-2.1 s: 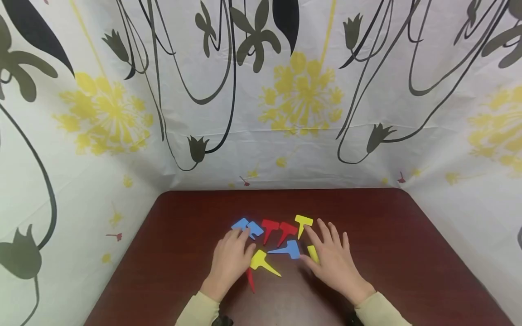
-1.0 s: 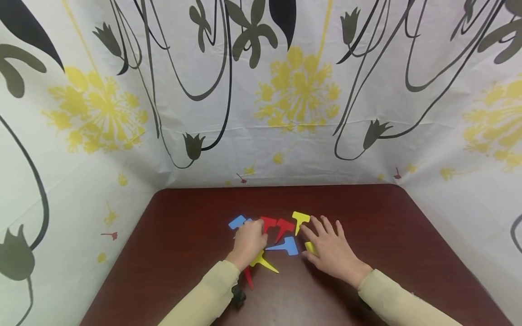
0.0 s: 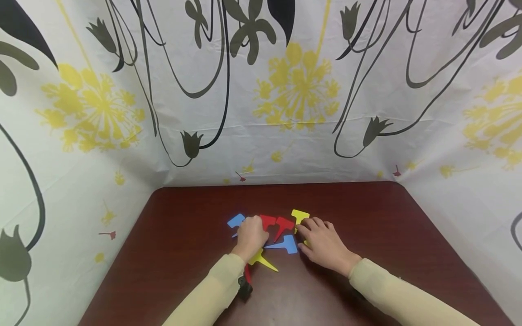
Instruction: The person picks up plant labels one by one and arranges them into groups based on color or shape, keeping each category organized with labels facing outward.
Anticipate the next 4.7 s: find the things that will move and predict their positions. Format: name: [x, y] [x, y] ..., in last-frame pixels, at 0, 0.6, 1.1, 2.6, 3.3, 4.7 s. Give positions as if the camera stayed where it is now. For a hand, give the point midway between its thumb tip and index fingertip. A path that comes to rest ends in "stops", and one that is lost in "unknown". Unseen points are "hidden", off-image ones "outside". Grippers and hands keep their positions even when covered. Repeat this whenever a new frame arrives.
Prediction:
red T-shaped plant label: [268, 222] [266, 218] [248, 219] [194, 240] [186, 247] [183, 249]
left hand: [270, 234] [267, 231] [247, 233] [193, 255] [184, 264] [180, 259]
right hand: [303, 237] [299, 234] [291, 233] [286, 229] [284, 234] [282, 234]

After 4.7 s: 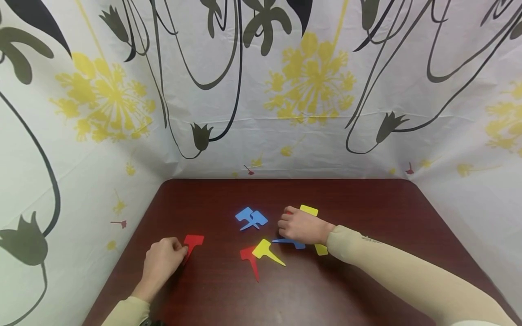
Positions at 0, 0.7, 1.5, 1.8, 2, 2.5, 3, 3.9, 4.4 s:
red T-shaped plant label: [285, 216] hidden hidden hidden hidden hidden [244, 227] [224, 241] [217, 242]
left hand: [190, 251] [202, 242] [200, 246] [199, 247] [199, 249] stops
right hand: [290, 230] [290, 227] [284, 222] [280, 219] [276, 221] [264, 225] [250, 237] [229, 255] [219, 260]

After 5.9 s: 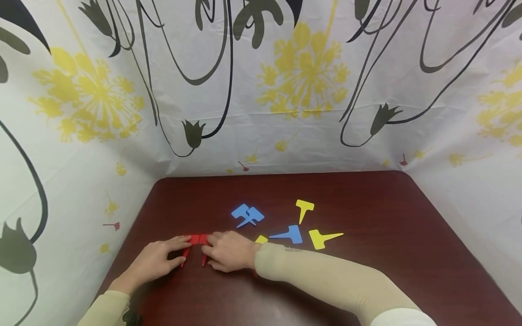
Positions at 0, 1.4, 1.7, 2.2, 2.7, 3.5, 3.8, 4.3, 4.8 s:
red T-shaped plant label: [251, 265] [251, 265] [251, 265] [249, 246] [249, 248] hidden hidden [243, 232] [235, 234]
left hand: [195, 250] [200, 247] [207, 249] [211, 249] [214, 248] stops
right hand: [212, 257] [230, 246] [246, 250] [256, 262] [256, 271] [254, 254] [253, 246] [249, 244] [242, 247]

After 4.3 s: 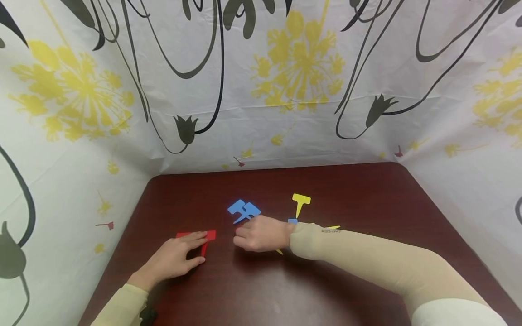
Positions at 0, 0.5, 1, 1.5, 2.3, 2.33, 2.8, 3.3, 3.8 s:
red T-shaped plant label: [237, 230] [230, 233] [226, 234] [226, 233] [223, 236] [223, 236] [222, 235] [227, 234] [227, 234]
left hand: [211, 249] [211, 249] [211, 249] [211, 247] [211, 247] [211, 247] [211, 246] [209, 239] [224, 244]
right hand: [246, 241] [239, 244] [234, 249] [233, 254] [229, 245] [229, 245] [229, 244] [236, 228] [260, 222]

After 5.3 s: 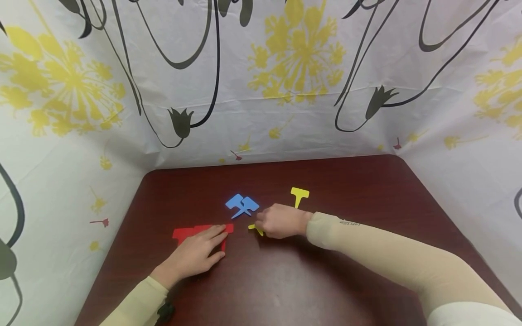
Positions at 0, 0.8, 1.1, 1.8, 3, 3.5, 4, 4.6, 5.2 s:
yellow T-shaped plant label: [257, 228] [242, 226] [240, 227] [241, 230] [246, 228] stops
left hand: [231, 244] [231, 246] [231, 245] [231, 246] [235, 243] [247, 241] stops
right hand: [267, 228] [254, 227] [252, 227] [253, 230] [259, 217] [297, 208] [304, 206] [304, 206] [299, 205]

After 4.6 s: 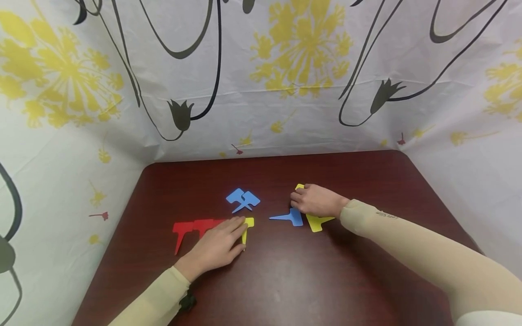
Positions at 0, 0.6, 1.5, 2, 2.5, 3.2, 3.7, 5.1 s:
yellow T-shaped plant label: [300, 187] hidden hidden hidden [263, 224] stops
left hand: [251, 237] [251, 238] [252, 238] [252, 238] [252, 238] [254, 240] [253, 240] [264, 238]
right hand: [305, 202] [301, 201] [287, 205] [272, 229] [269, 240] [270, 239] [270, 240] [288, 221]

